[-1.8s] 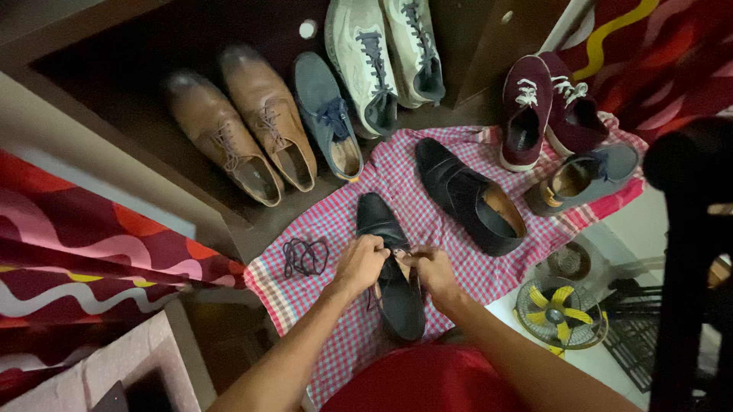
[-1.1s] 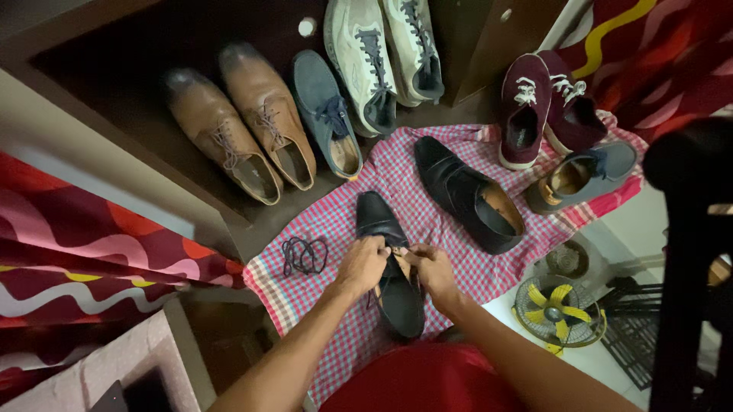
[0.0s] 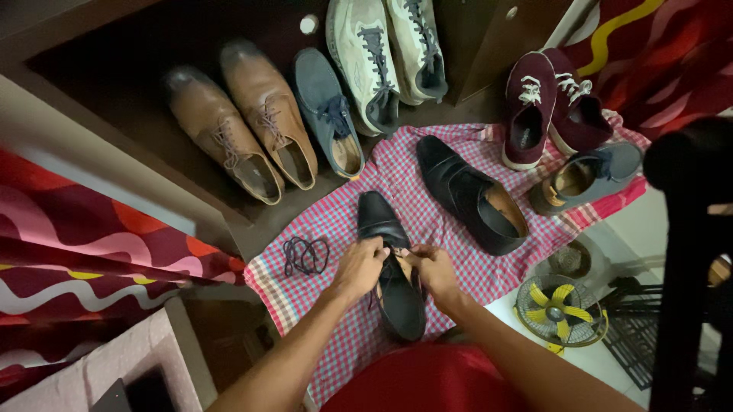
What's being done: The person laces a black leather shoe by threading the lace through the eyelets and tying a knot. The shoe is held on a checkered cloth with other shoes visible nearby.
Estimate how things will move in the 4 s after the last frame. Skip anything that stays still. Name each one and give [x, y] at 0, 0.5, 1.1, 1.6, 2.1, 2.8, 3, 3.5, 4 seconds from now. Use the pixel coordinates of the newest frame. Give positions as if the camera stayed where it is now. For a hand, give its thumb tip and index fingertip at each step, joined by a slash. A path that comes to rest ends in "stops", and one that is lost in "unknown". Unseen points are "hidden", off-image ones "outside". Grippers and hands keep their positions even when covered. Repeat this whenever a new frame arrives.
black shoelace: [387, 261] [383, 262] [383, 265] [378, 267] [367, 278] [379, 271] [386, 266] [419, 255] [416, 253]
left hand: [390, 249]/[380, 257] [381, 252]/[370, 262] [377, 256]/[370, 266] [368, 256]/[364, 267] [356, 258]/[349, 274] [308, 292]/[291, 282] [332, 296]/[299, 272] [387, 266]/[390, 254] [395, 260]/[399, 253]
right hand: [404, 252]/[402, 257] [406, 255]/[403, 258] [407, 249]/[405, 256] [408, 249]/[406, 256] [403, 250]/[404, 257] [430, 262]/[432, 269] [433, 261]/[434, 261] [465, 257]/[479, 263] [427, 276]/[434, 274]

